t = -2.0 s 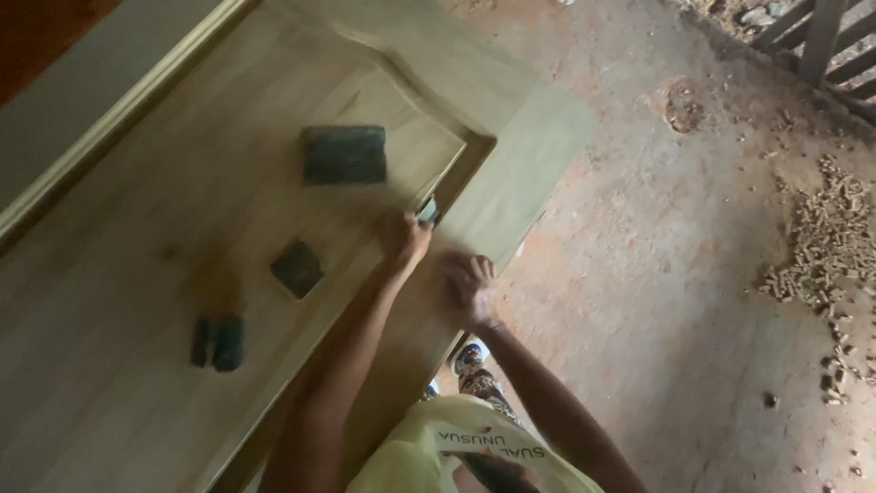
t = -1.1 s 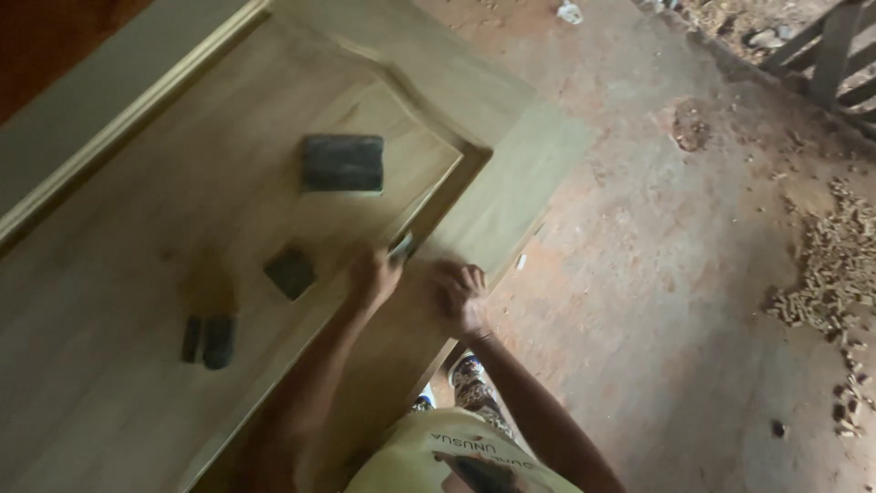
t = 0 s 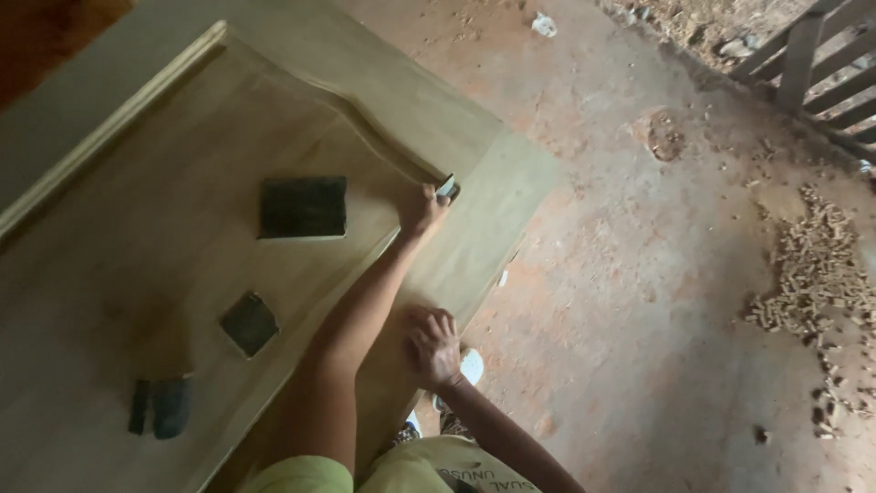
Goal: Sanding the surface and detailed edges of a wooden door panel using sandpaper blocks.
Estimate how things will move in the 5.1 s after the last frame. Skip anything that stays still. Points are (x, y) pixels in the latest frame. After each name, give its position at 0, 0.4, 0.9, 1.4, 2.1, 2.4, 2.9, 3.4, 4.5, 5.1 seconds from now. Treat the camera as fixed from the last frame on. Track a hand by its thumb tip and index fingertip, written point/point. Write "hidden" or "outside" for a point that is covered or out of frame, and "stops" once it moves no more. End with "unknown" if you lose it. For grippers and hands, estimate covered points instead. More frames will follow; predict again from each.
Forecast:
small folded sandpaper piece: (446, 188) (395, 250) (374, 272) (445, 175) (290, 382) (306, 361) (389, 267) (314, 353) (401, 233) (437, 191)
left hand: (443, 200)/(435, 202) (396, 263)/(381, 268) (377, 282)/(364, 289) (444, 189)/(437, 187) (302, 392)/(290, 388) (325, 363)/(311, 354) (387, 286)/(377, 279) (327, 360)/(300, 358) (409, 235)/(394, 239) (437, 204)/(425, 208)
right hand: (397, 332)/(403, 331) (395, 337)/(401, 334) (384, 346)/(396, 324) (403, 318)/(394, 311) (399, 312)/(398, 292) (391, 290)/(385, 272) (401, 294)/(395, 259) (398, 281)/(394, 263) (450, 244)/(455, 217) (442, 281)/(446, 231)

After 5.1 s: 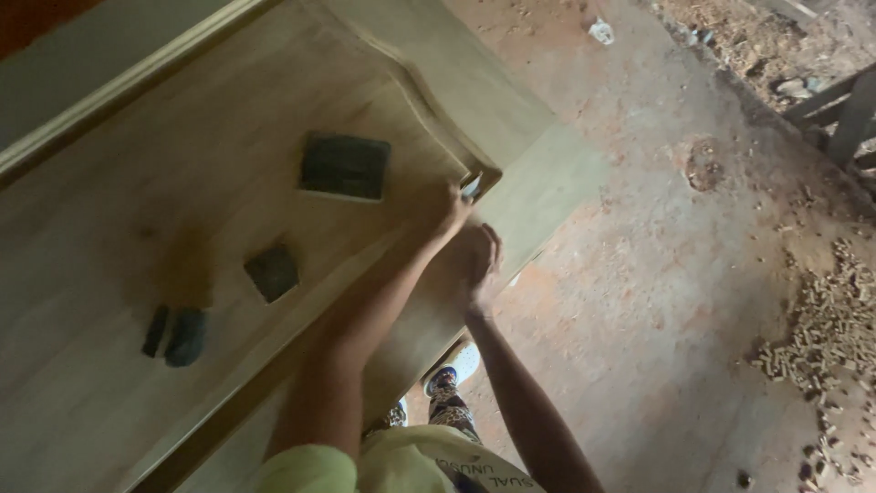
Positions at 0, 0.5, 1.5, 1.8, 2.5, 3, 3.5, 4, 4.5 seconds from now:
small folded sandpaper piece: (471, 186) (469, 191) (393, 258) (392, 263) (250, 383) (397, 257) (264, 370) (374, 274) (328, 309)
left hand: (469, 200)/(457, 202) (479, 199)/(471, 197) (394, 271)/(379, 259) (392, 274)/(377, 271) (253, 392)/(246, 389) (396, 268)/(382, 265) (265, 381)/(254, 374) (378, 274)/(366, 276) (340, 307)/(320, 308)
right hand: (465, 273)/(476, 226) (455, 255)/(474, 225) (439, 253)/(439, 229) (438, 251)/(440, 222) (436, 248)/(435, 242) (435, 244)/(433, 236) (432, 246)/(431, 237) (430, 244)/(429, 233) (428, 243)/(425, 232)

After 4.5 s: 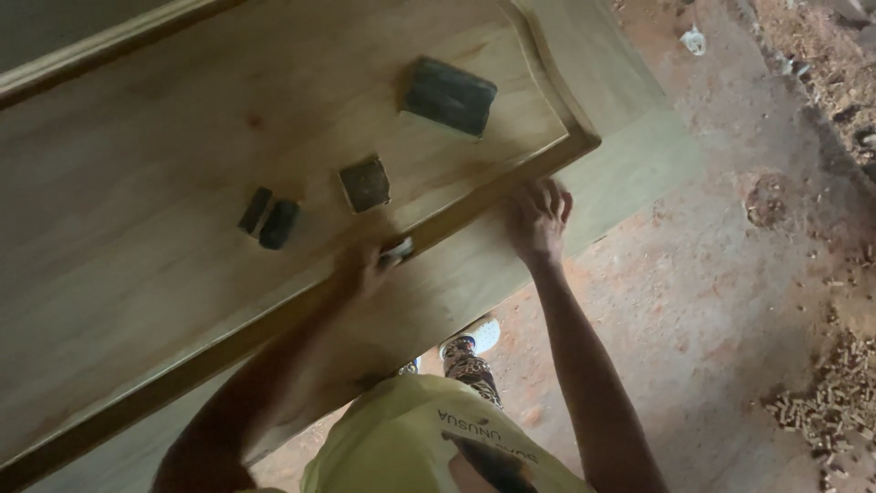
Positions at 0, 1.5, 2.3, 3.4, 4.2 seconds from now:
small folded sandpaper piece: (397, 251) (337, 286) (425, 252) (477, 216) hidden
left hand: (409, 250)/(389, 248) (341, 288)/(329, 276) (430, 256)/(404, 238) (485, 221)/(469, 214) unknown
right hand: (509, 206)/(509, 194) (506, 200)/(512, 198) (496, 247)/(504, 219) (514, 272)/(519, 258) (517, 275)/(526, 252)

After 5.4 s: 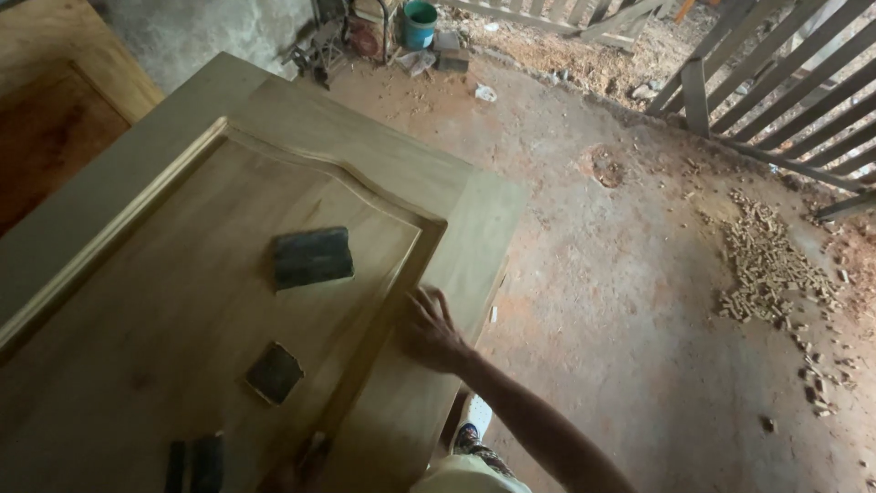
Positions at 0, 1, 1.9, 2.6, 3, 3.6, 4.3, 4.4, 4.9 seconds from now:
small folded sandpaper piece: (316, 449) (369, 338) (426, 246) (435, 223) (441, 227) (444, 237) (446, 225) stops
left hand: (348, 465)/(326, 463) (374, 346)/(359, 357) (428, 253)/(415, 257) (435, 233)/(427, 233) (437, 235)/(434, 233) (437, 248)/(438, 234) (438, 235)/(436, 221) (436, 241)/(435, 231) (437, 237)/(437, 234)
right hand: (398, 343)/(396, 320) (429, 324)/(421, 291) (449, 326)/(444, 295) (444, 324)/(431, 306) (434, 320)/(432, 306) (434, 319)/(430, 313) (430, 326)/(428, 315) (427, 332)/(427, 315) (422, 344)/(429, 320)

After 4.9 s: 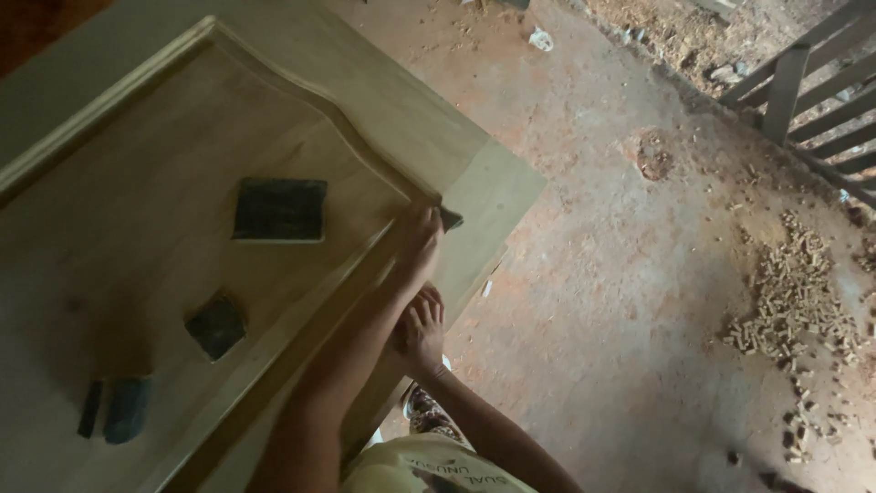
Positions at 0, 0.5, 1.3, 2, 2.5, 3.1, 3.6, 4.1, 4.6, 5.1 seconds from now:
small folded sandpaper piece: (449, 218) (442, 222) (400, 272) (404, 276) (305, 394) (422, 245) (394, 276) (281, 405) (362, 314) (453, 211)
left hand: (434, 222)/(433, 219) (435, 206)/(438, 198) (392, 290)/(394, 274) (391, 285)/(388, 269) (309, 410)/(293, 383) (419, 259)/(413, 257) (382, 280)/(382, 273) (274, 431)/(263, 399) (356, 333)/(350, 316) (437, 216)/(435, 215)
right hand: (385, 332)/(398, 309) (394, 316)/(395, 313) (392, 338)/(396, 321) (396, 306)/(417, 283) (396, 323)/(430, 286) (383, 359)/(416, 288) (421, 338)/(420, 279) (414, 321)/(418, 283) (406, 334)/(418, 286) (408, 321)/(421, 282)

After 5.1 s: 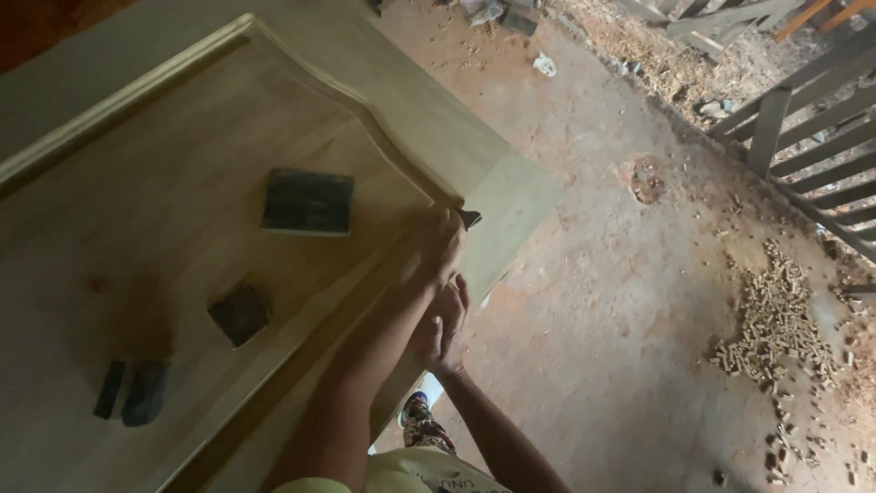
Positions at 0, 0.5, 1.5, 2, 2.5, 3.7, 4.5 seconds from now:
small folded sandpaper piece: (468, 218) (403, 283) (409, 280) (458, 215) (364, 327) (293, 377) (422, 218)
left hand: (453, 222)/(451, 221) (390, 281)/(390, 281) (392, 293)/(396, 274) (449, 219)/(456, 194) (355, 361)/(353, 327) (293, 382)/(294, 368) (409, 241)/(403, 232)
right hand: (430, 317)/(442, 281) (427, 313)/(440, 282) (424, 315)/(435, 284) (423, 320)/(440, 283) (424, 323)/(431, 294) (394, 287)/(386, 269) (444, 253)/(449, 220)

